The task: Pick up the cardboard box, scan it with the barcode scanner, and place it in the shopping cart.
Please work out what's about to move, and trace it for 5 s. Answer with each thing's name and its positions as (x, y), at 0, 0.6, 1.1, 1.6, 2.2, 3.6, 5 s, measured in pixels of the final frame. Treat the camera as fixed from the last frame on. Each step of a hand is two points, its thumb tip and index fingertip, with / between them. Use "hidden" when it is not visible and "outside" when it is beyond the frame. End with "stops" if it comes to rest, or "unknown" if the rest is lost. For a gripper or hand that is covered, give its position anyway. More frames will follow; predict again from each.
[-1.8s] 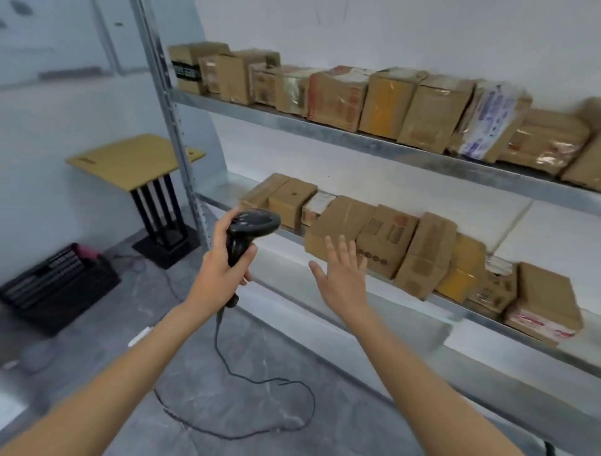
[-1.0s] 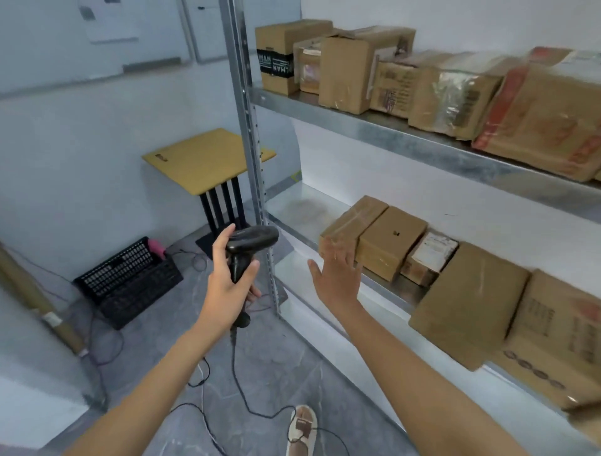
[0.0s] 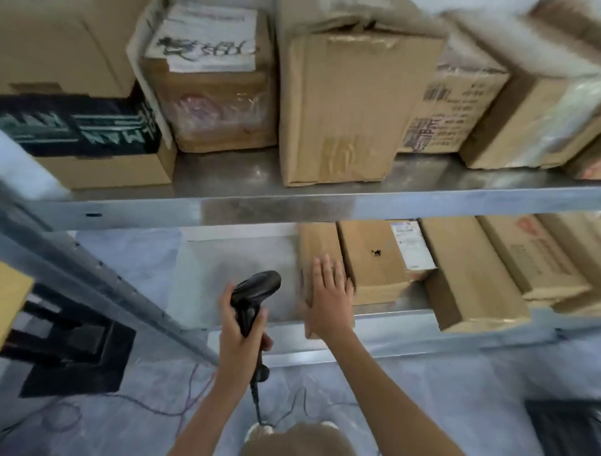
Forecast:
black barcode scanner: (251, 299) (216, 302) (214, 318) (218, 316) (226, 300) (242, 289) outside
long narrow cardboard box marked 5288: (321, 268) (295, 289) (301, 289) (308, 287) (301, 284) (326, 308) outside
left hand: (261, 308)/(240, 281) (231, 311)/(199, 282) (229, 327)/(200, 297) (235, 326)/(206, 295) (243, 319)/(212, 273) (256, 312)/(229, 267) outside
right hand: (298, 295)/(320, 256) (294, 301)/(307, 266) (290, 299)/(310, 269) (286, 298)/(307, 265) (302, 292)/(326, 252) (319, 331)/(357, 291) outside

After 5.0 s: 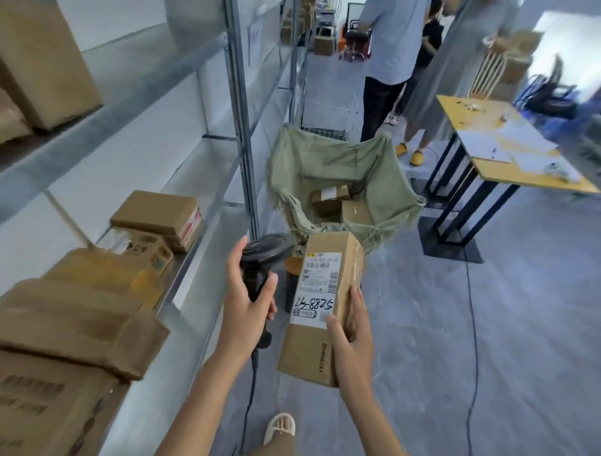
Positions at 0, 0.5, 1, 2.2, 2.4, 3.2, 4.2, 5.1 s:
black barcode scanner: (260, 260) (297, 179) (315, 155) (311, 177) (309, 179) (301, 153) outside hidden
long narrow cardboard box marked 5288: (321, 306) (345, 241) (369, 188) (338, 237) (338, 235) (364, 184) hidden hidden
left hand: (273, 274)/(252, 240) (305, 188)/(291, 159) (320, 163)/(310, 140) (317, 184)/(305, 169) (315, 187)/(304, 170) (305, 165)/(296, 137) outside unknown
right hand: (325, 313)/(353, 286) (354, 232)/(370, 218) (377, 170)/(385, 166) (331, 233)/(338, 221) (331, 230)/(339, 220) (313, 153)/(309, 136) outside outside

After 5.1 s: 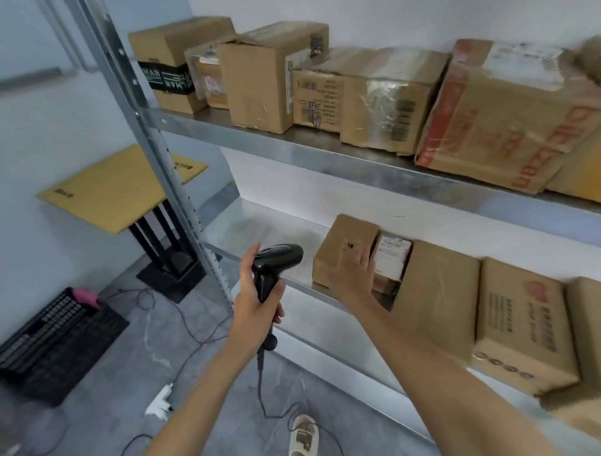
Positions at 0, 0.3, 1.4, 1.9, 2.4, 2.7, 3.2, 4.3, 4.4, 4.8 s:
black barcode scanner: (271, 269) (273, 244) (245, 206) (238, 206) (239, 205) (237, 200) (231, 209) (256, 214) (275, 218) (415, 290)
cardboard box marked A68: (344, 249) (345, 251) (310, 251) (313, 247) (313, 235) (303, 226) (313, 225) (328, 256) (343, 272) (492, 435)
left hand: (278, 278)/(261, 244) (279, 256)/(270, 222) (249, 216)/(240, 190) (245, 217)/(233, 188) (245, 217)/(235, 185) (244, 214)/(232, 181) (234, 224)/(229, 190) (256, 232)/(256, 197) (274, 237)/(275, 200) (409, 316)/(428, 264)
right hand: (322, 260)/(348, 239) (313, 244)/(345, 232) (316, 249)/(333, 238) (287, 242)/(312, 227) (306, 227)/(331, 216) (297, 217)/(331, 209) (300, 216)/(337, 210) (316, 251)/(361, 254) (332, 271)/(380, 277) outside

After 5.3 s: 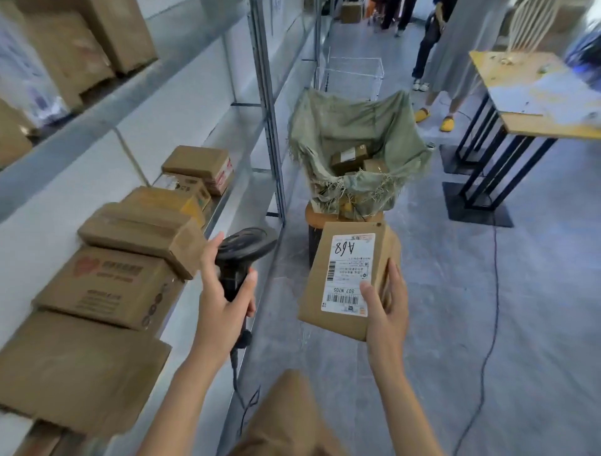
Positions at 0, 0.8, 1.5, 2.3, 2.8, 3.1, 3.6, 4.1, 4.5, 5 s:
black barcode scanner: (239, 258) (305, 142) (323, 98) (328, 116) (319, 103) (311, 80) (312, 122) (280, 234) outside outside
cardboard box marked A68: (350, 278) (346, 180) (365, 128) (338, 172) (336, 175) (336, 175) (336, 175) hidden hidden hidden
left hand: (251, 273)/(229, 237) (310, 152)/(299, 123) (326, 109)/(321, 84) (332, 125)/(325, 107) (323, 111)/(315, 92) (315, 93)/(308, 64) (314, 136)/(308, 103) (280, 239)/(261, 217) outside outside
right hand: (363, 283)/(392, 257) (358, 177)/(375, 165) (371, 123)/(382, 119) (328, 176)/(337, 167) (331, 145)/(340, 140) (325, 102)/(331, 92) (314, 118)/(306, 100) (261, 213)/(228, 187) (175, 403)/(125, 374) outside

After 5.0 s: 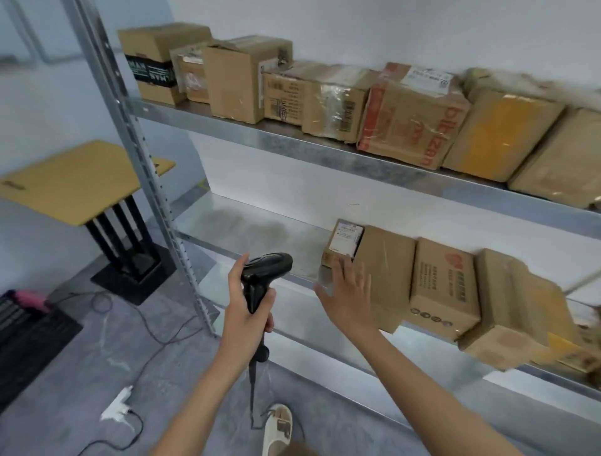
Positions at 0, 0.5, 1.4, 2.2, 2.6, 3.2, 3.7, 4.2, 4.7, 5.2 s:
black barcode scanner: (260, 278) (273, 223) (235, 208) (192, 205) (203, 188) (211, 190) (305, 178) outside outside outside
small cardboard box with white label: (343, 244) (346, 236) (293, 249) (253, 229) (266, 217) (274, 218) (352, 237) outside hidden hidden
left hand: (271, 287)/(254, 254) (275, 234)/(269, 204) (239, 221)/(234, 193) (198, 217)/(190, 189) (204, 203)/(202, 174) (211, 206)/(208, 174) (307, 197)/(307, 157) outside outside unknown
right hand: (317, 279)/(337, 254) (318, 243)/(345, 229) (284, 244)/(315, 248) (242, 238)/(275, 218) (249, 227)/(284, 214) (258, 227)/(295, 216) (333, 241)/(391, 245) outside unknown

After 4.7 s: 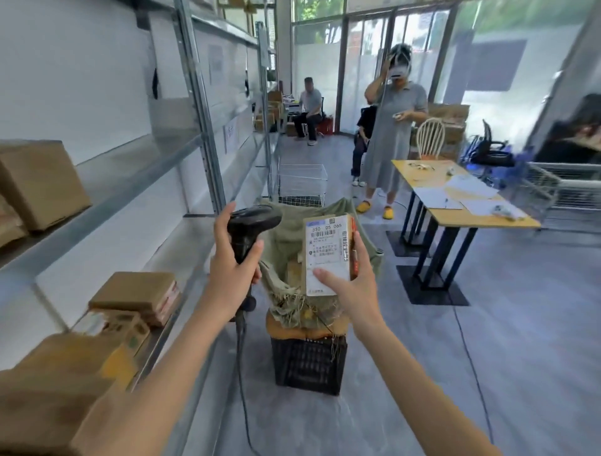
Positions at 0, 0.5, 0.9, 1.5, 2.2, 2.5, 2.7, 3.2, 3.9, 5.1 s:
black barcode scanner: (248, 230) (284, 199) (291, 213) (274, 232) (272, 247) (272, 248) (271, 250) (273, 249) (261, 225) outside
small cardboard box with white label: (331, 255) (345, 229) (333, 234) (304, 279) (301, 285) (304, 296) (296, 295) (287, 299) (302, 253) hidden
left hand: (257, 240)/(238, 202) (290, 207)/(279, 182) (294, 218)/(286, 200) (278, 238)/(270, 221) (277, 252)/(265, 239) (278, 252)/(265, 240) (277, 254)/(264, 243) (279, 254)/(268, 239) (266, 233)/(253, 214) outside
right hand: (315, 271)/(354, 230) (335, 238)/(359, 215) (330, 240)/(342, 222) (306, 274)/(301, 267) (297, 273)/(292, 275) (293, 281)/(298, 282) (293, 281)/(299, 277) (281, 288)/(287, 282) (272, 233)/(269, 223) outside

